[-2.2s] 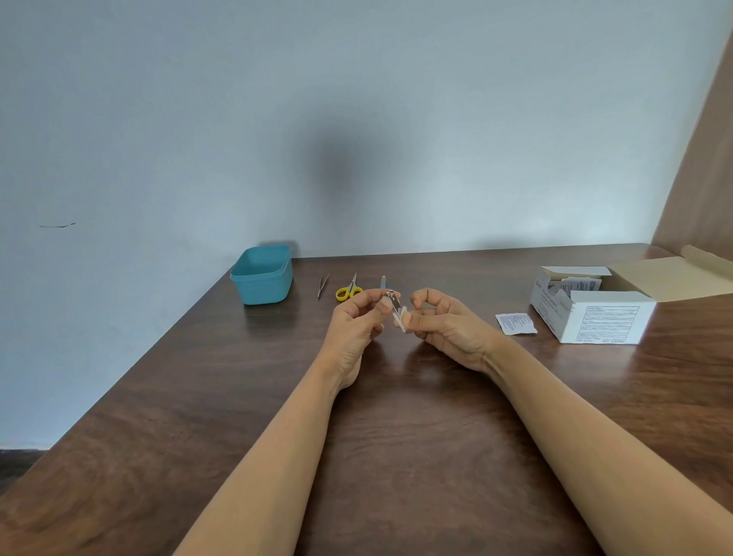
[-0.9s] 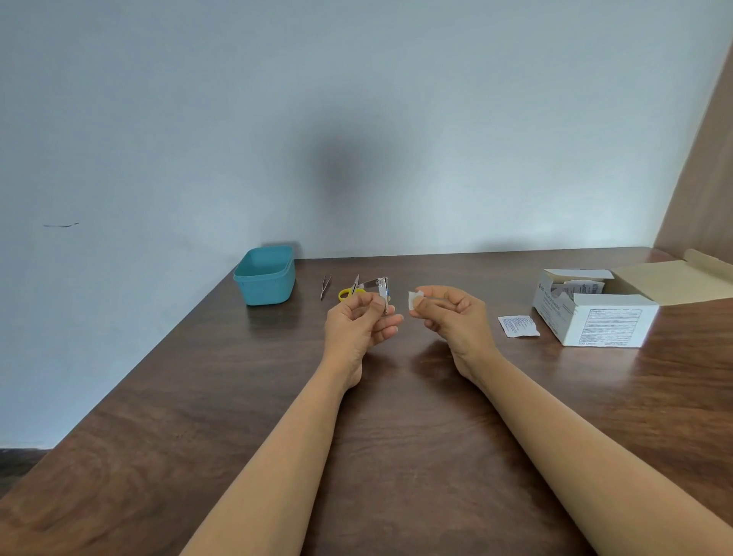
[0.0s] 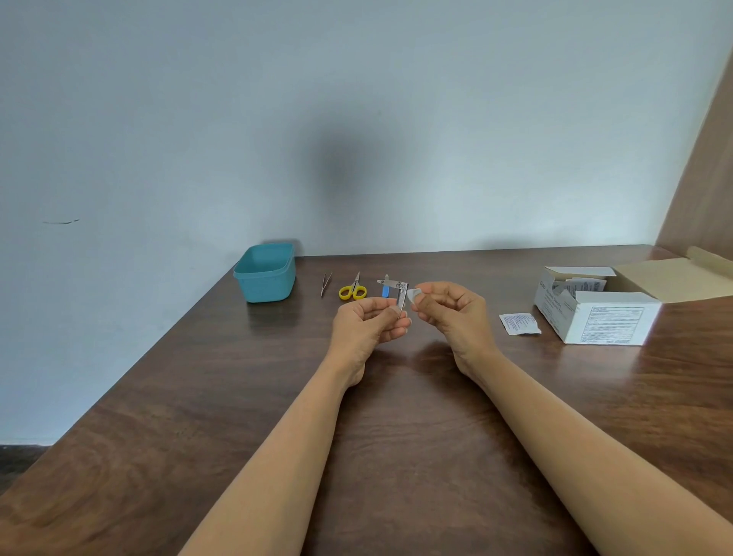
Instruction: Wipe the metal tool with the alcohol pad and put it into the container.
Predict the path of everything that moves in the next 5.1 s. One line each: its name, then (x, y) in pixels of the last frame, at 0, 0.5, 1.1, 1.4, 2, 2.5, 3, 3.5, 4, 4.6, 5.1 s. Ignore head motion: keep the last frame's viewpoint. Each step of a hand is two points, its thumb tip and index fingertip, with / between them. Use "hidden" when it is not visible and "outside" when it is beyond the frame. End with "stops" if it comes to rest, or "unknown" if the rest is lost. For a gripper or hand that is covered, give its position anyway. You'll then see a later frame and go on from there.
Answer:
silver nail clipper: (402, 296) (408, 301) (413, 302) (407, 302) (407, 301) (415, 302) (409, 301) (406, 301) (411, 304) (396, 290) (390, 287)
white alcohol pad: (413, 296) (416, 294) (419, 295) (410, 301) (411, 301) (420, 294) (413, 301) (412, 303) (417, 299) (422, 291) (396, 297)
left hand: (399, 308)/(399, 305) (403, 314)/(403, 310) (408, 319)/(408, 312) (401, 316)/(402, 310) (401, 315)/(401, 310) (411, 319)/(412, 315) (407, 317)/(405, 314) (405, 317)/(404, 316) (407, 319)/(407, 317) (388, 308)/(391, 303) (383, 301)/(386, 294)
right hand: (416, 296)/(416, 291) (415, 300)/(420, 294) (419, 298)/(440, 296) (408, 310)/(433, 306) (408, 311)/(439, 306) (420, 297)/(454, 302) (411, 309)/(447, 306) (407, 314)/(443, 307) (414, 310)/(450, 306) (423, 294)/(425, 286) (398, 303)/(401, 297)

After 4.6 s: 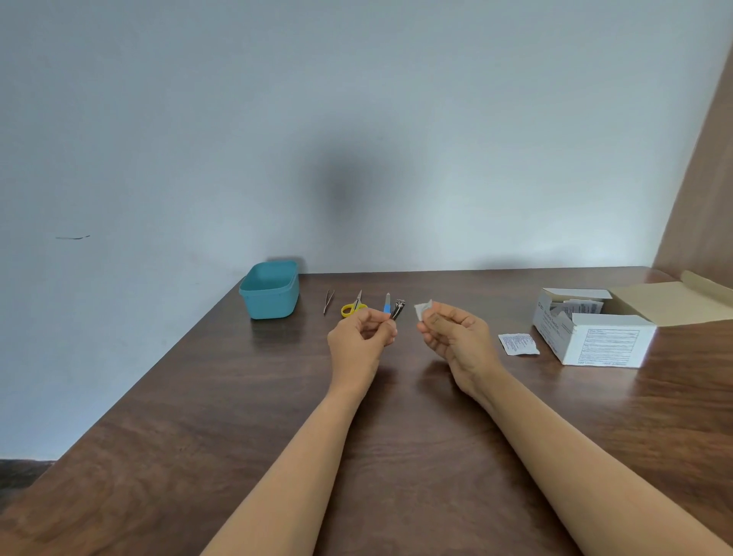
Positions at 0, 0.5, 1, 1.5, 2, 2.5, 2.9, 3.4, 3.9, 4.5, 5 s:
silver nail clipper: (397, 310) (391, 307) (391, 308) (396, 312) (411, 311) (398, 325) (393, 326) (375, 317) (361, 311) (307, 275) (297, 281)
white alcohol pad: (423, 311) (397, 317) (398, 316) (399, 324) (414, 315) (401, 329) (396, 332) (384, 349) (399, 327) (347, 303) (350, 298)
left hand: (390, 327)/(392, 322) (384, 320)/(387, 313) (378, 318)/(386, 313) (380, 312)/(384, 315) (404, 323)/(405, 321) (394, 314)/(407, 313) (389, 313)/(402, 313) (372, 306)/(381, 305) (357, 299)/(368, 299) (301, 265)/(314, 265) (275, 267)/(275, 267)
right hand: (423, 314)/(425, 306) (399, 322)/(401, 317) (402, 314)/(399, 316) (399, 317)/(421, 317) (413, 313)/(442, 312) (401, 325)/(427, 319) (395, 327)/(422, 321) (386, 349)/(415, 335) (399, 325)/(424, 327) (347, 302)/(366, 306) (352, 298)/(366, 297)

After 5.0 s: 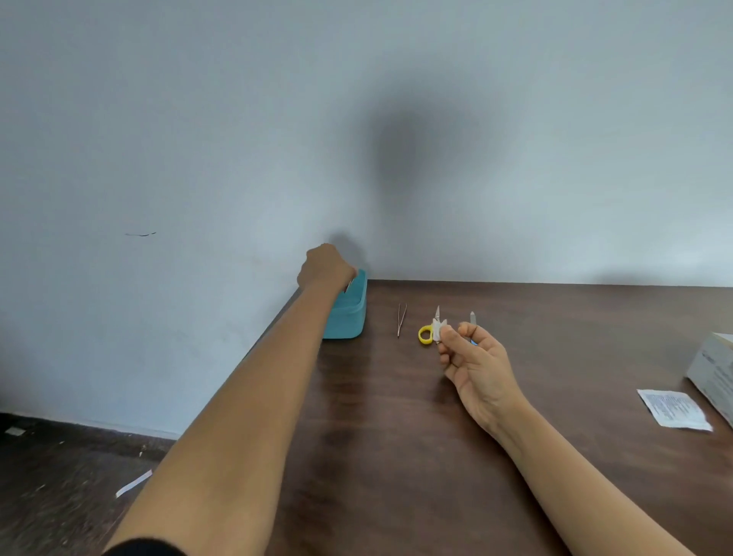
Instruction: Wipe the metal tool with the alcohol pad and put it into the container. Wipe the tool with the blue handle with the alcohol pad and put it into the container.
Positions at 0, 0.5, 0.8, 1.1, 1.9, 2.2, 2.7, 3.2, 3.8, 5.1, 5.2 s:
silver nail clipper: (371, 302) (359, 303) (353, 303) (353, 303) hidden hidden hidden hidden hidden hidden hidden
white alcohol pad: (439, 330) (434, 332) (433, 332) (451, 322) (538, 331) (538, 335) (557, 363) (566, 358) (583, 358) (562, 345) (563, 345)
nail file with blue handle: (473, 322) (473, 322) (473, 322) (473, 322) (473, 322) (473, 322) (474, 325) (476, 328) (509, 346) (523, 357) (524, 357)
left hand: (343, 280)/(343, 279) (339, 289)/(335, 282) (340, 284)/(336, 276) (343, 249)/(340, 243) (492, 335)/(473, 328) (492, 392)/(492, 378) (489, 329)/(470, 333) (478, 337)/(470, 339) (501, 386)/(518, 394) (510, 385)/(517, 388) (508, 385)/(517, 391)
right hand: (440, 330)/(460, 331) (435, 333)/(452, 333) (435, 332)/(453, 332) (451, 322)/(470, 327) (537, 331)/(558, 339) (537, 333)/(557, 345) (555, 361)/(575, 371) (563, 358)/(582, 367) (579, 360)/(593, 346) (563, 365)/(567, 343) (563, 360)/(569, 345)

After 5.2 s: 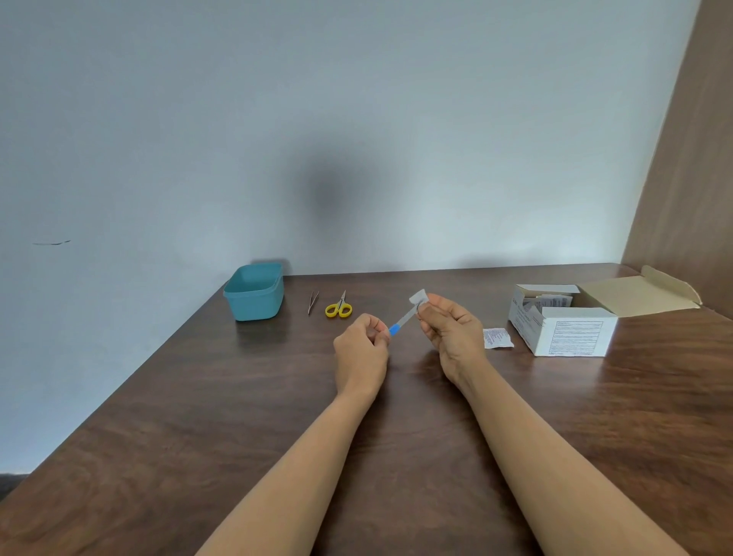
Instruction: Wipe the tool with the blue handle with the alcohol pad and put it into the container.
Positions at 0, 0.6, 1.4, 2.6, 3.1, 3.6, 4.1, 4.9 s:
white alcohol pad: (419, 298) (429, 301) (428, 300) (425, 302) (427, 303) (420, 298) (424, 297) (409, 310)
nail file with blue handle: (404, 319) (412, 319) (413, 319) (414, 319) (414, 321) (416, 314) (419, 314) (413, 309)
left hand: (383, 331)/(388, 333) (387, 333)/(396, 333) (390, 332)/(399, 333) (392, 332)/(398, 335) (393, 332)/(398, 336) (400, 331)/(405, 330) (404, 330)/(409, 332) (394, 330)/(398, 330)
right hand: (419, 309)/(423, 298) (424, 308)/(428, 301) (425, 297)/(425, 304) (423, 300)/(423, 304) (426, 306)/(425, 305) (425, 298)/(421, 303) (425, 299)/(422, 300) (405, 309)/(405, 314)

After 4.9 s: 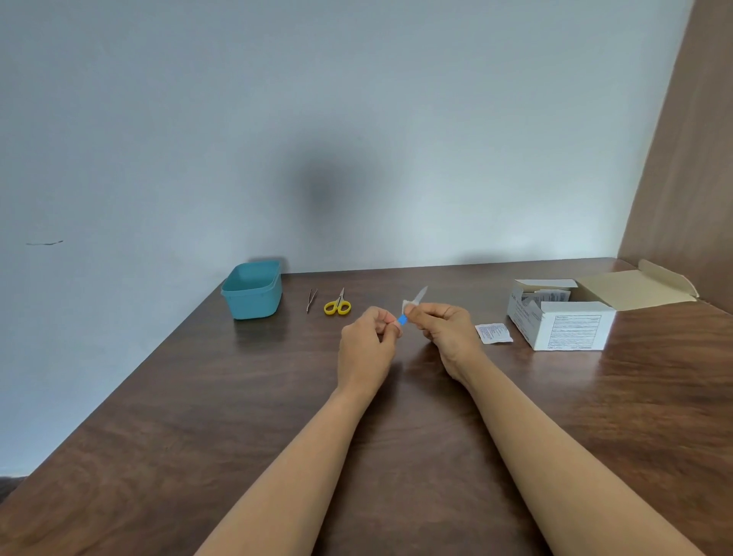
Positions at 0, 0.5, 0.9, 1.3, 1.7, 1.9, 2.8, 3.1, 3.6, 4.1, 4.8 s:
white alcohol pad: (408, 306) (430, 297) (435, 296) (438, 300) (432, 296) (425, 298) (408, 308) (411, 305) (433, 294) (441, 294) (401, 307)
nail file with blue handle: (412, 305) (425, 310) (427, 311) (429, 312) (423, 311) (418, 311) (415, 301) (420, 300) (424, 310) (424, 307) (406, 294)
left hand: (394, 326)/(398, 326) (406, 326)/(410, 330) (409, 325)/(411, 329) (408, 325)/(410, 329) (403, 327)/(406, 331) (398, 326)/(403, 329) (392, 320)/(398, 322) (401, 322)/(405, 322) (405, 325)/(408, 329) (401, 324)/(409, 326) (393, 316)/(392, 314)
right hand: (404, 305)/(404, 310) (434, 295)/(431, 295) (434, 290)/(435, 297) (435, 290)/(440, 294) (435, 292)/(430, 294) (424, 296)/(423, 298) (407, 304)/(407, 306) (410, 302)/(409, 305) (434, 299)/(434, 292) (446, 291)/(441, 291) (404, 308)/(401, 305)

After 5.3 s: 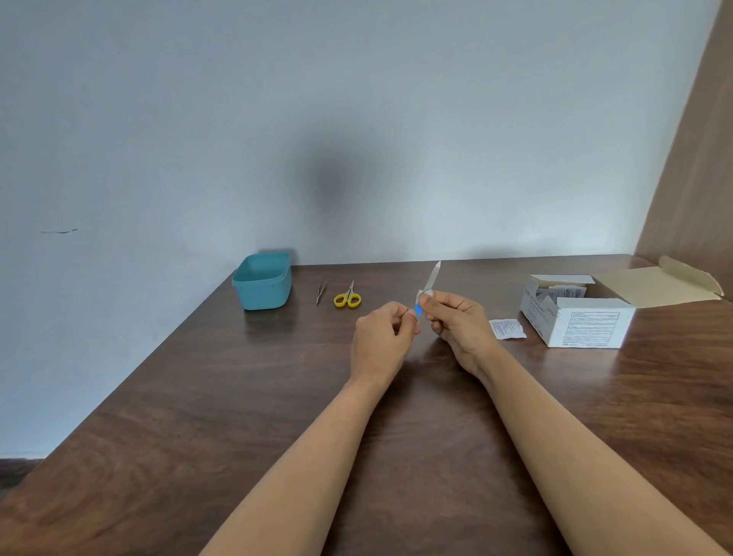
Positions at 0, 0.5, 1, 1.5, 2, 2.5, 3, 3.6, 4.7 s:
right hand: (418, 299)/(416, 297) (413, 300)/(416, 304) (420, 305)/(421, 290) (416, 299)/(428, 294) (420, 295)/(436, 295) (418, 300)/(440, 293) (418, 302)/(443, 296) (417, 302)/(438, 292) (415, 299)/(408, 298)

